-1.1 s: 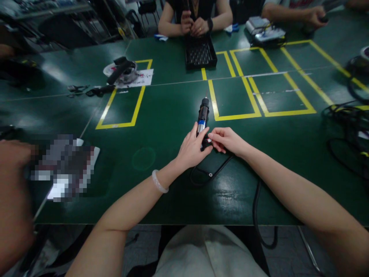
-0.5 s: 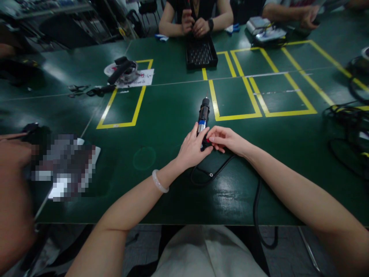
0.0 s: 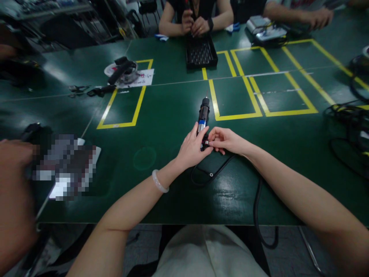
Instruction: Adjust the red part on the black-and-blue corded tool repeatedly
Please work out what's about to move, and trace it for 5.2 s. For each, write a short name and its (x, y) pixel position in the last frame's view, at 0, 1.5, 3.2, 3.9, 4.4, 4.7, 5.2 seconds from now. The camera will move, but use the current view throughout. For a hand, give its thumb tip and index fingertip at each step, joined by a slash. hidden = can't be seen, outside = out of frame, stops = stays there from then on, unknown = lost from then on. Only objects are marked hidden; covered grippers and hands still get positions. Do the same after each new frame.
black-and-blue corded electric screwdriver: (202, 123) (198, 122) (124, 112) (204, 122) stops
left hand: (211, 147)/(207, 128) (202, 142)/(202, 135) (138, 124)/(132, 120) (211, 139)/(209, 125) (210, 147)/(204, 126) stops
right hand: (207, 145)/(211, 140) (213, 135)/(213, 132) (216, 132)/(215, 132) (210, 140)/(211, 136) (209, 134)/(214, 140) (209, 135)/(215, 138) (210, 140)/(209, 139)

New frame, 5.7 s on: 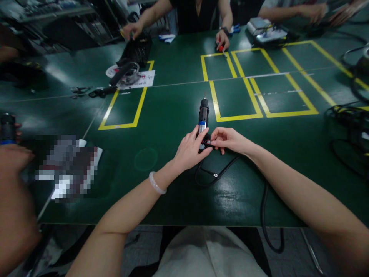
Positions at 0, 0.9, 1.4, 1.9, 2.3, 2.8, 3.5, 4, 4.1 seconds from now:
black-and-blue corded electric screwdriver: (203, 123) (203, 123) (163, 120) (118, 111) (116, 110) (119, 112) (189, 123) (197, 126) (197, 126)
left hand: (210, 148)/(208, 129) (208, 145)/(207, 136) (169, 137)/(168, 131) (128, 120)/(126, 116) (128, 120)/(124, 113) (130, 119)/(128, 117) (199, 142)/(196, 134) (207, 149)/(202, 129) (207, 151)/(202, 129)
right hand: (210, 145)/(213, 141) (217, 142)/(215, 135) (219, 139)/(217, 134) (219, 138)/(217, 135) (219, 139)/(217, 137) (218, 140)/(216, 137) (209, 142)/(208, 139) (205, 144)/(208, 144) (205, 141)/(211, 144)

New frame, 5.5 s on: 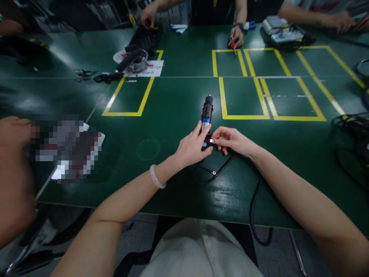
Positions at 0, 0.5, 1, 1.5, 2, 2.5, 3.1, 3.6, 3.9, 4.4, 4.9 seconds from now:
black-and-blue corded electric screwdriver: (206, 121) (206, 121) (207, 120) (184, 115) (125, 99) (137, 105) (153, 114) (209, 122) stops
left hand: (210, 148)/(210, 125) (211, 148)/(212, 128) (214, 143)/(211, 133) (187, 135)/(187, 128) (136, 109)/(132, 109) unknown
right hand: (212, 142)/(214, 140) (211, 142)/(215, 139) (214, 141)/(215, 136) (221, 132)/(222, 132) (220, 132)/(221, 133) (220, 132)/(220, 133) (221, 129)/(221, 130) (213, 142)/(211, 136) (211, 141)/(212, 141) (217, 135)/(221, 138) (218, 140)/(217, 137)

